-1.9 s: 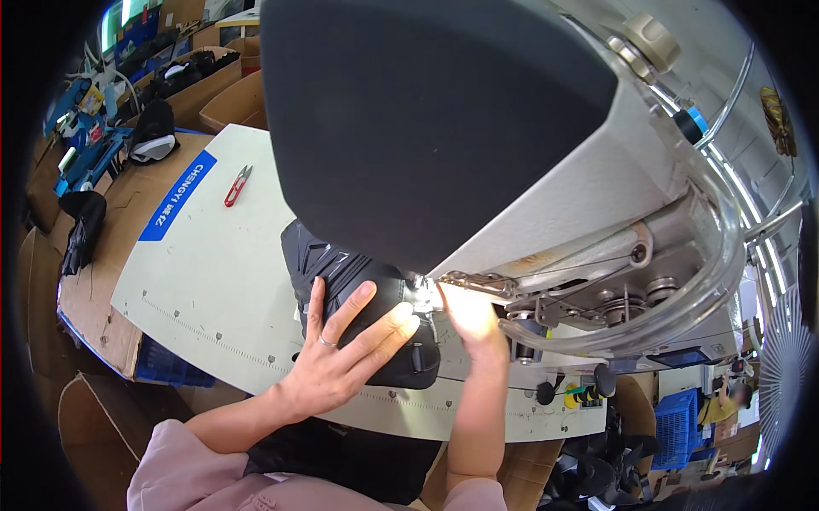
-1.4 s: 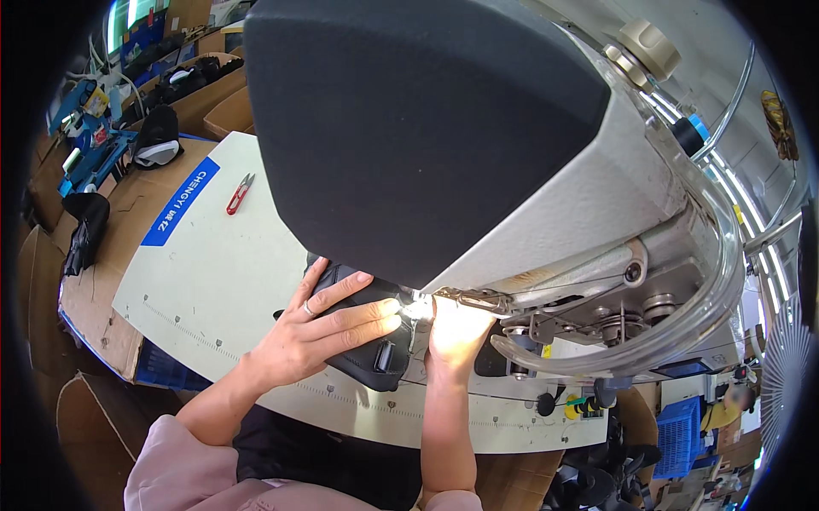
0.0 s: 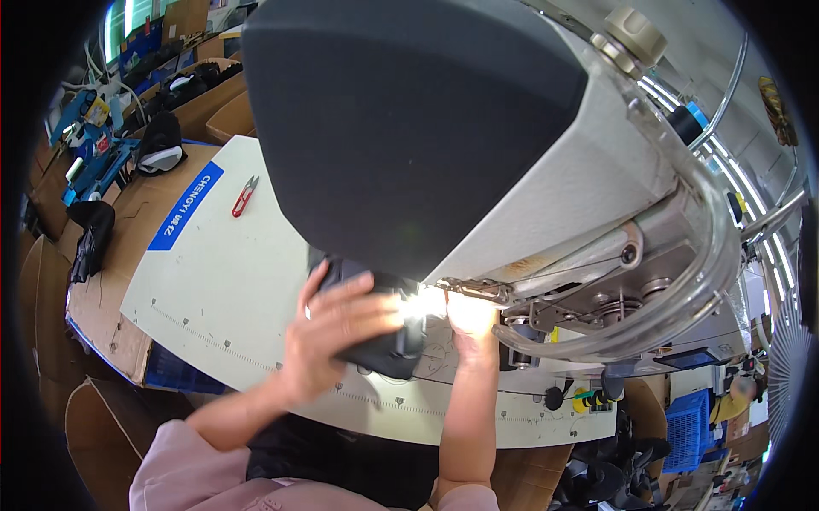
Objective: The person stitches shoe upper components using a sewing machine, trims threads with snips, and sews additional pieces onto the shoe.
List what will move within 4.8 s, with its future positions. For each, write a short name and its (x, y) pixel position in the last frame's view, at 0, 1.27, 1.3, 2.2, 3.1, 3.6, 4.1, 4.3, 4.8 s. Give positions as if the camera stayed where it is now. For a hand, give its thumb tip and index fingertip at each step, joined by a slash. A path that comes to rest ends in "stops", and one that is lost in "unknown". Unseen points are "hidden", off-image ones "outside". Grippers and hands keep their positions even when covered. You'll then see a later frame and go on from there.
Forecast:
black shoe upper with strap: (365, 319) (363, 318) (363, 315) (361, 306) (363, 298) (369, 298) (364, 293) (365, 293) (364, 313)
left hand: (349, 341)/(394, 317) (349, 322)/(377, 303) (348, 318)/(376, 301) (343, 303)/(382, 286) (336, 292)/(375, 270) (333, 296)/(368, 271) (329, 287)/(362, 254) (331, 284)/(364, 257) (341, 320)/(378, 300)
right hand: (452, 290)/(457, 286) (430, 289)/(426, 290) (432, 291)/(430, 290) (444, 297)/(445, 292) (440, 303)/(449, 281) (437, 296)/(439, 292) (447, 294)/(448, 284) (442, 290)/(444, 281) (460, 290)/(455, 275)

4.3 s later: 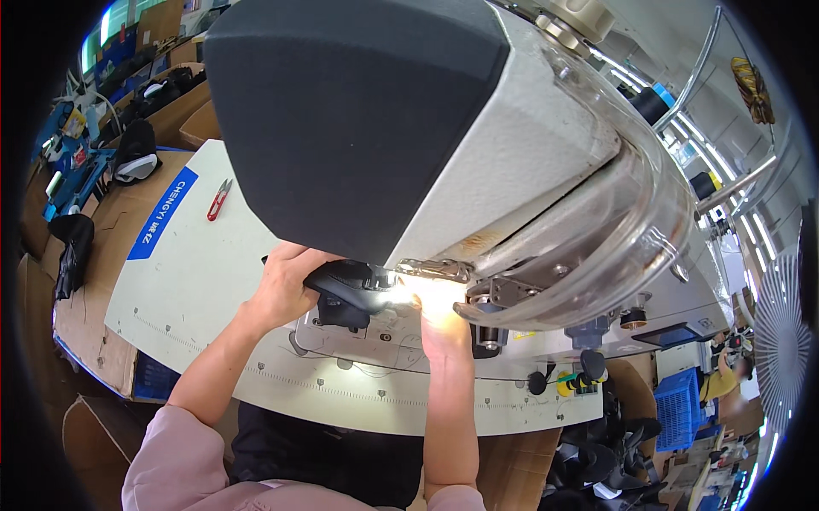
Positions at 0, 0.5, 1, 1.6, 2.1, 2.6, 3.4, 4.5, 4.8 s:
black shoe upper with strap: (346, 289) (346, 309) (347, 305) (344, 298) (344, 293) (348, 291) (345, 286) (241, 425) (303, 409)
left hand: (312, 281)/(343, 253) (323, 316)/(358, 295) (327, 295)/(355, 278) (328, 289)/(359, 271) (322, 281)/(357, 264) (325, 282)/(355, 263) (319, 281)/(353, 255) (233, 405)/(263, 286) (303, 362)/(309, 329)
right hand: (423, 283)/(423, 274) (440, 282)/(434, 267) (433, 286)/(428, 272) (427, 294)/(429, 285) (389, 313)/(397, 286) (416, 302)/(420, 285) (408, 296)/(412, 280) (228, 403)/(232, 383) (338, 357)/(342, 366)

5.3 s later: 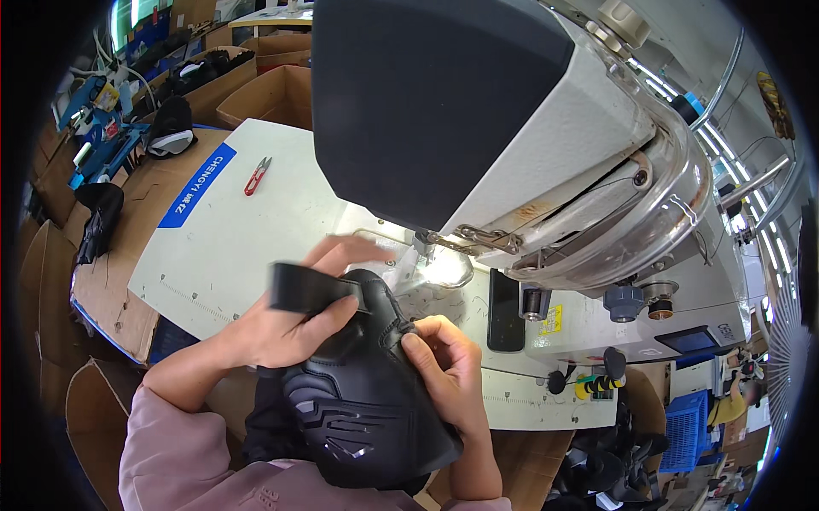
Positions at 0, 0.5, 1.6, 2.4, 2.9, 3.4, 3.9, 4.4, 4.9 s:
black shoe upper with strap: (362, 390) (374, 356) (351, 344) (363, 338) (367, 333) (368, 332) (440, 390) (437, 404) (428, 408)
red thread snips: (257, 176) (257, 176) (257, 176) (257, 176) (257, 176) (257, 176) (266, 208) (337, 307) (360, 321)
left hand: (354, 298)/(378, 265) (394, 248)/(403, 251) (387, 240)/(403, 239) (387, 223)/(395, 223) (387, 220)/(396, 219) (304, 189)/(305, 162) (258, 212)/(253, 207) (328, 290)/(346, 270) (354, 332)/(376, 299)
right hand: (404, 337)/(400, 341) (439, 316)/(433, 315) (413, 311)/(412, 312) (430, 299)/(429, 299) (435, 301)/(432, 301) (412, 309)/(416, 305) (435, 390)/(454, 373) (422, 401)/(444, 380) (410, 407)/(433, 380)

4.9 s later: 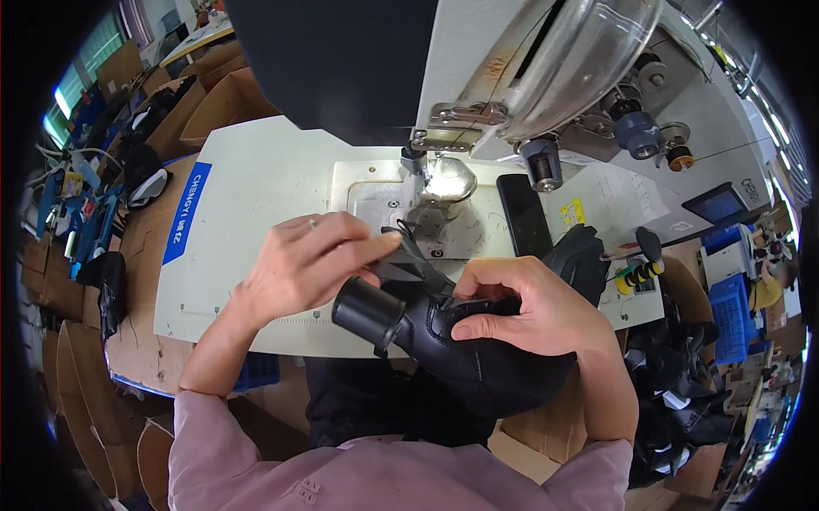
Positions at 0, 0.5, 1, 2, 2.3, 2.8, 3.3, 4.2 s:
black shoe upper with strap: (473, 335) (474, 334) (459, 350) (439, 360) (441, 360) (448, 362) (477, 369) (500, 375)
red thread snips: (371, 259) (362, 266) (366, 301) (373, 292) (374, 288) (390, 280) (467, 336) (395, 282)
left hand: (374, 279)/(384, 237) (354, 277)/(368, 244) (353, 305)/(361, 275) (374, 297)/(372, 283) (369, 290)/(371, 278) (389, 293)/(396, 262) (461, 348)/(473, 323) (386, 279)/(394, 269)
right hand: (454, 338)/(470, 304) (456, 338)/(470, 304) (433, 362)/(445, 330) (414, 440)/(406, 425) (415, 440)/(407, 425) (513, 351)/(545, 329) (569, 298)/(570, 294) (591, 353)/(603, 356)

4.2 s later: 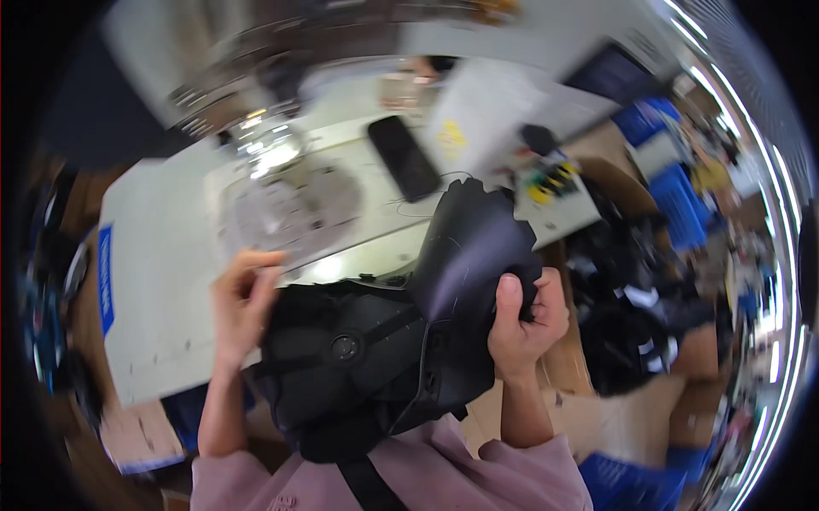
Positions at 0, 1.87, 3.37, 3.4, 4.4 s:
red thread snips: (271, 273) (148, 306) stops
black shoe upper with strap: (82, 387) (82, 387) (302, 321) (303, 316) (293, 300)
left hand: (270, 273)/(274, 260) (94, 379)/(85, 392) (213, 188)/(233, 195) (216, 182)/(236, 189) (233, 169)/(235, 158)
right hand: (506, 279)/(522, 278) (344, 334)/(325, 315) (271, 272)/(286, 268) (273, 261)/(288, 258) (286, 228)/(288, 223)

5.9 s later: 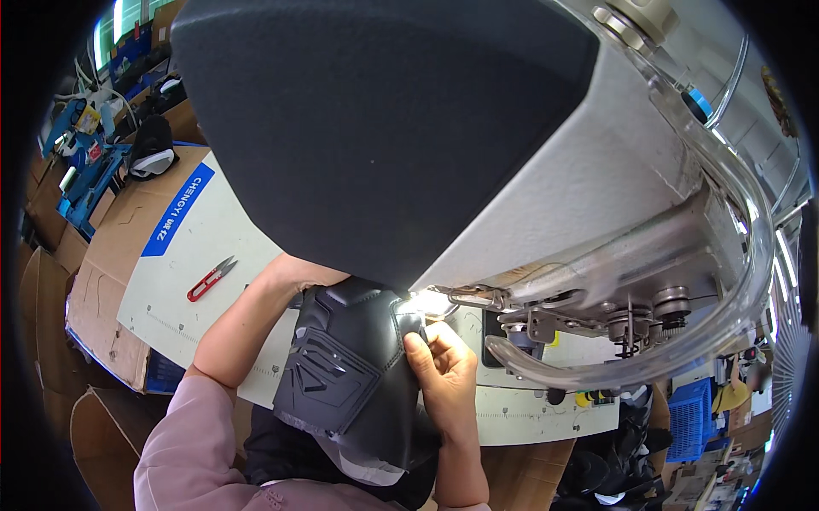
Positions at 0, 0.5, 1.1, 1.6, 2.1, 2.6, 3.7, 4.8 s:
black shoe upper with strap: (351, 377) (361, 374) (385, 358) (371, 358) (352, 355) (347, 352) (330, 337) (376, 356)
left hand: (375, 249)/(383, 232) (375, 245)/(386, 226) (418, 454)/(439, 395) (356, 426)/(401, 380) (331, 463)/(294, 352) (329, 349)/(292, 270) (309, 300)/(302, 219) (377, 400)/(335, 355)
right hand: (410, 339)/(408, 346) (421, 332)/(422, 337) (439, 322)/(440, 325) (425, 321)/(430, 332) (414, 332)/(405, 343) (410, 340)/(406, 361) (397, 324)/(386, 333) (431, 344)/(445, 323)

